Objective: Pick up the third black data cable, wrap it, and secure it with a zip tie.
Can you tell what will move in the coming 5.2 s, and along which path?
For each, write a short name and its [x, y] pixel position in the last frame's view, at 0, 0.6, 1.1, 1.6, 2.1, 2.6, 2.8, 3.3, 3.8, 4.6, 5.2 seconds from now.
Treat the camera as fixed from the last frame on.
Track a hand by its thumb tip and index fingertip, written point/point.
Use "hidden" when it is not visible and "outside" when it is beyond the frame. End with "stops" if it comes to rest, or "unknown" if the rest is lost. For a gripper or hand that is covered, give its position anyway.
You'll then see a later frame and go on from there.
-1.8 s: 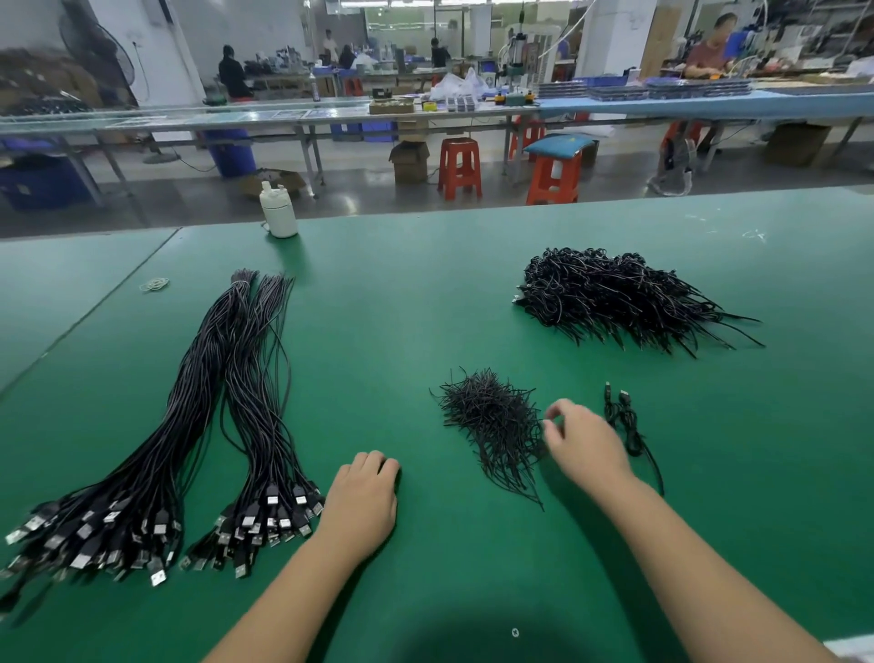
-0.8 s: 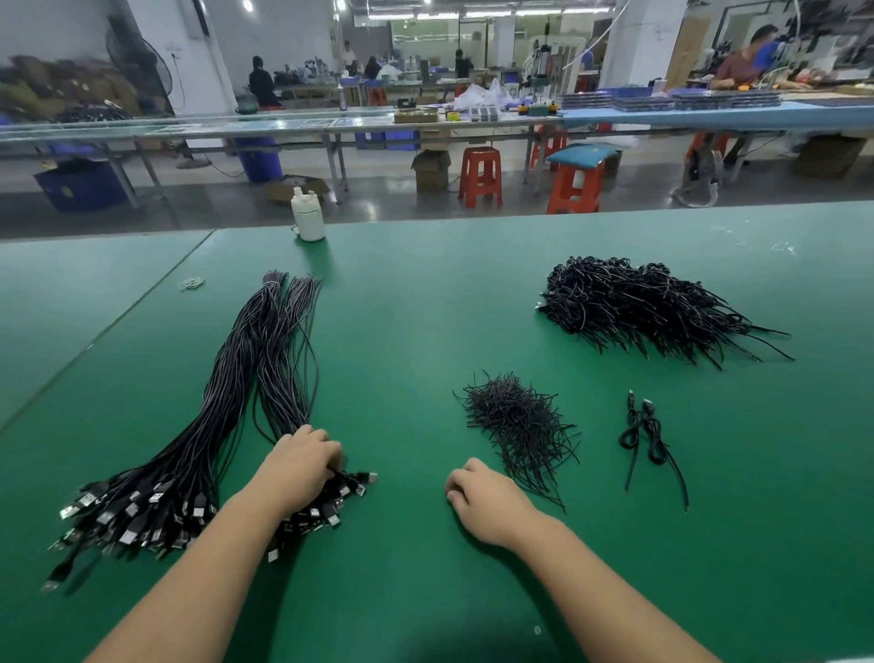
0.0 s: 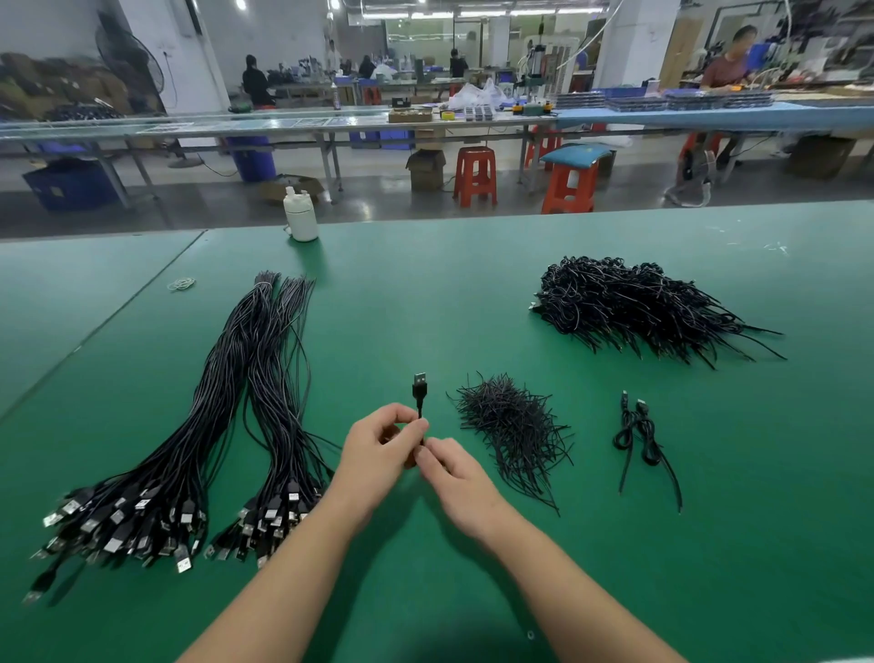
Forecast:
black USB data cable: [414, 444] [418, 473] [408, 447] [413, 448] [415, 488] [390, 433] [409, 471] [412, 442] [436, 455] [433, 485] [439, 471]
left hand: [423, 424]/[422, 432] [430, 426]/[453, 437] [352, 348]/[399, 337] [386, 411]/[414, 417] [434, 488]/[440, 530] [384, 382]/[410, 387] [433, 452]/[453, 486] [408, 405]/[439, 415] [448, 418]/[473, 439] [451, 458]/[466, 491] [460, 462]/[447, 471]
right hand: [416, 452]/[411, 474] [419, 461]/[425, 489] [415, 449]/[431, 485] [427, 454]/[431, 485] [429, 453]/[454, 480] [424, 460]/[436, 493] [437, 433]/[442, 465] [430, 464]/[426, 488] [417, 488]/[422, 436] [414, 514]/[417, 481] [455, 488]/[437, 482]

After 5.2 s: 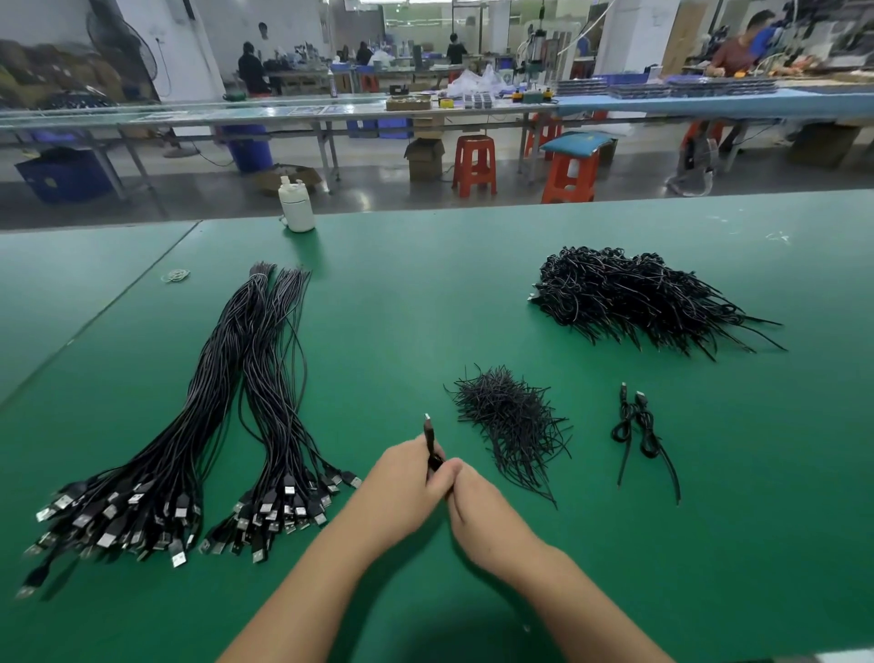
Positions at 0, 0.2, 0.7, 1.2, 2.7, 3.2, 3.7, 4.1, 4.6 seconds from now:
black USB data cable: [436, 465] [441, 462] [443, 469] [444, 476] [450, 442] [450, 442] [432, 468] [437, 474] [445, 481]
black twist tie: hidden hidden hidden hidden [445, 448] [449, 449] [450, 454] [440, 468] [447, 475]
left hand: [456, 457]/[443, 466] [449, 446]/[440, 457] [491, 436]/[503, 419] [522, 465]/[541, 471] [433, 453]/[437, 458] [437, 460]/[435, 464] [432, 453]/[435, 463] [443, 459]/[431, 466] [438, 474]/[440, 481]
right hand: [451, 482]/[433, 476] [437, 478]/[421, 481] [467, 519]/[468, 512] [464, 503]/[454, 488] [454, 444]/[452, 471] [455, 447]/[457, 473] [436, 465]/[459, 491] [441, 475]/[448, 474] [441, 487]/[457, 489]

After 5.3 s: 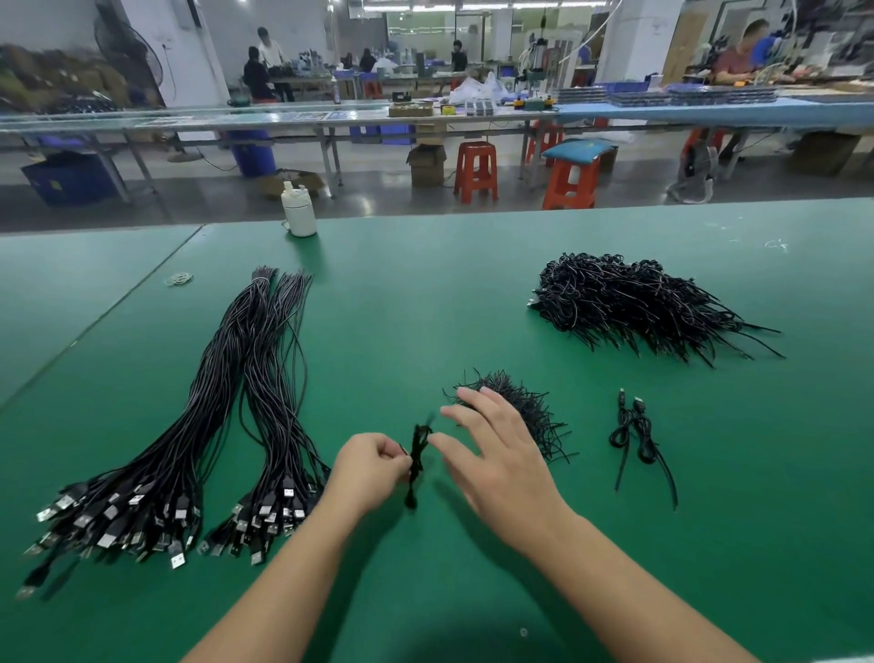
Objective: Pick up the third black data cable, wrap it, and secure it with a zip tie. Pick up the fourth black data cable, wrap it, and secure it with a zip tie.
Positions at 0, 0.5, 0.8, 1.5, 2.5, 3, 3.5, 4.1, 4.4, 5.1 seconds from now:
black USB data cable: [417, 458] [438, 460] [432, 468] [445, 444] [438, 442] [439, 445] [468, 458] [591, 417] [597, 421] [607, 430]
black twist tie: [412, 459] [433, 464] [427, 465] [440, 446] [425, 434] [434, 441] [465, 449] [591, 417] [597, 421] [607, 430]
left hand: [405, 459]/[405, 465] [426, 464]/[423, 468] [422, 465]/[419, 469] [433, 446]/[431, 452] [422, 436]/[419, 441] [435, 433]/[428, 441] [445, 449]/[453, 450] [407, 486]/[406, 466] [401, 481]/[402, 473] [383, 474]/[394, 460]
right hand: [453, 453]/[439, 435] [450, 464]/[426, 435] [442, 465]/[428, 442] [459, 442]/[438, 403] [439, 447]/[428, 435] [439, 424]/[450, 458] [459, 429]/[454, 458] [588, 407]/[604, 437] [597, 416]/[610, 433] [454, 456]/[459, 464]

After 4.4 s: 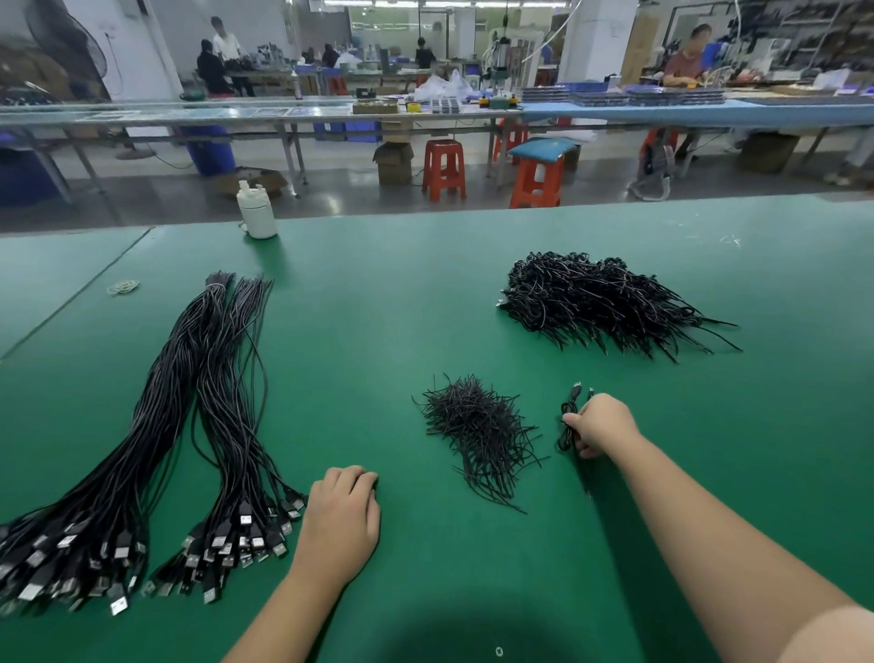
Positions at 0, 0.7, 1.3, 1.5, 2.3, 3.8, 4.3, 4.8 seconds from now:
black USB data cable: hidden hidden [277, 477] [291, 473] [369, 478] [373, 483] [369, 466] [387, 472]
left hand: [369, 498]/[371, 488] [350, 491]/[362, 474] [281, 469]/[298, 466] [344, 452]/[336, 457] [355, 417]/[397, 419] [381, 460]/[405, 497] [368, 424]/[401, 427] [399, 436]/[431, 453]
right hand: [568, 418]/[581, 434] [424, 468]/[430, 476] [392, 507]/[393, 490] [385, 491]/[383, 466] [365, 466]/[359, 505] [405, 437]/[411, 470] [382, 481]/[379, 511] [370, 498]/[372, 462]

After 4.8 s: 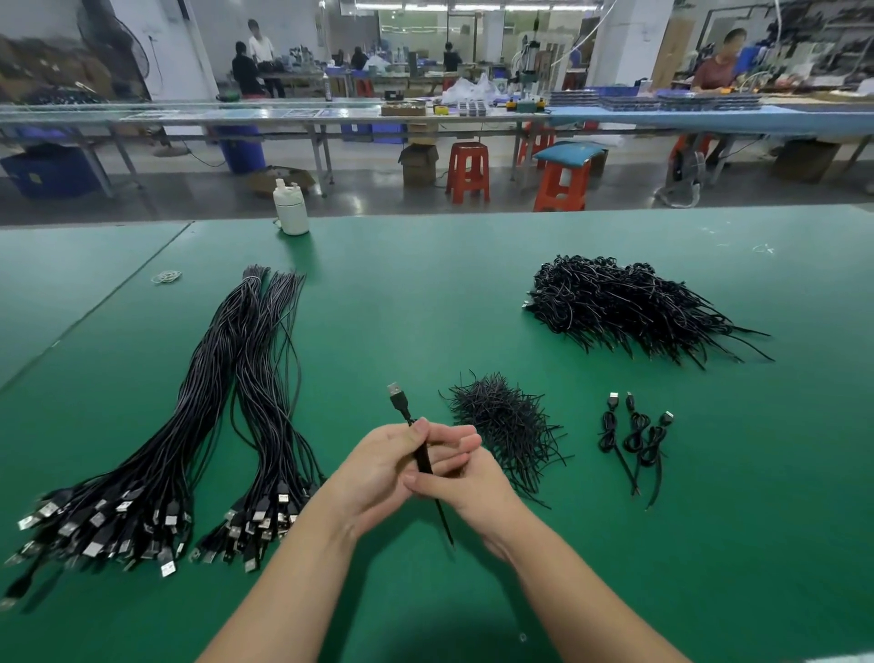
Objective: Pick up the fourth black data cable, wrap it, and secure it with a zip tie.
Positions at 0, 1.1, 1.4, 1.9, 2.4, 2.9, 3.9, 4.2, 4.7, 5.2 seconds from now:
black USB data cable: [422, 458] [438, 468] [426, 488] [442, 479] [445, 477] [454, 476] [455, 456] [453, 465] [438, 469] [430, 477]
black twist tie: hidden hidden hidden hidden hidden [448, 404] [449, 466] [457, 450] [444, 444] [435, 466]
left hand: [435, 424]/[465, 442] [449, 459]/[431, 470] [465, 460]/[485, 442] [486, 461]/[499, 453] [477, 460]/[501, 467] [440, 405]/[444, 407] [440, 464]/[442, 464] [433, 471]/[449, 471] [431, 448]/[439, 455] [426, 466]/[433, 472]
right hand: [404, 482]/[407, 448] [440, 487]/[428, 505] [441, 513]/[437, 514] [473, 539]/[459, 509] [459, 510]/[454, 529] [452, 486]/[453, 508] [454, 462]/[455, 484] [444, 465]/[442, 476] [441, 458]/[433, 485] [431, 480]/[436, 485]

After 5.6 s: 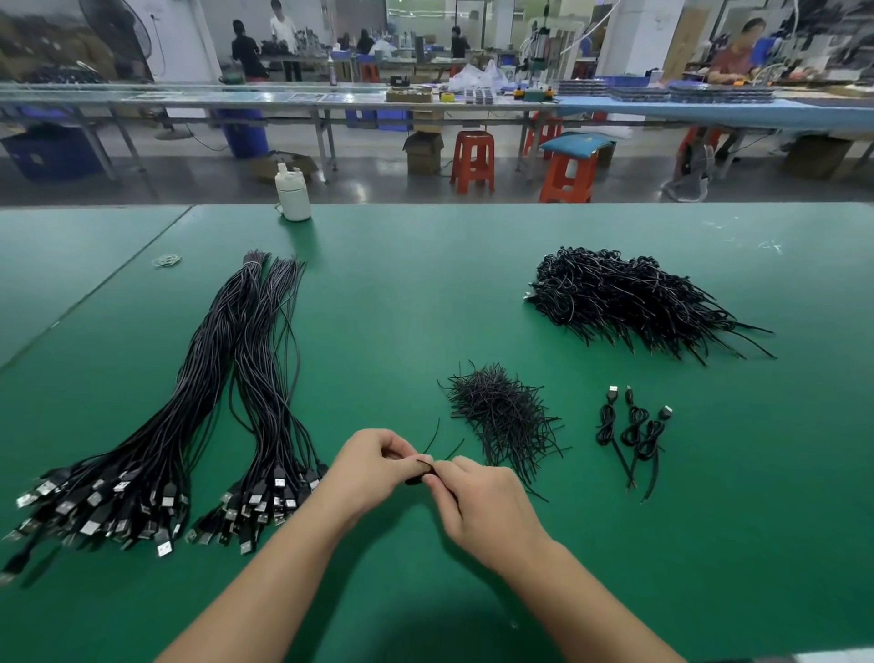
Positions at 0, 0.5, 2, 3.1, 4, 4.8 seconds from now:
black USB data cable: [421, 474] [431, 476] [434, 458] [450, 440] [447, 444] [446, 458]
black twist tie: [426, 463] [431, 465] [428, 456] [438, 435] [438, 435] [443, 453]
left hand: [431, 455]/[418, 464] [429, 467]/[431, 473] [430, 458]/[428, 456] [426, 432]/[428, 437] [429, 428]/[430, 436] [429, 442]/[435, 452]
right hand: [431, 476]/[435, 482] [433, 483]/[446, 490] [444, 458]/[430, 432] [452, 431]/[435, 425] [442, 456]/[432, 428] [446, 443]/[439, 471]

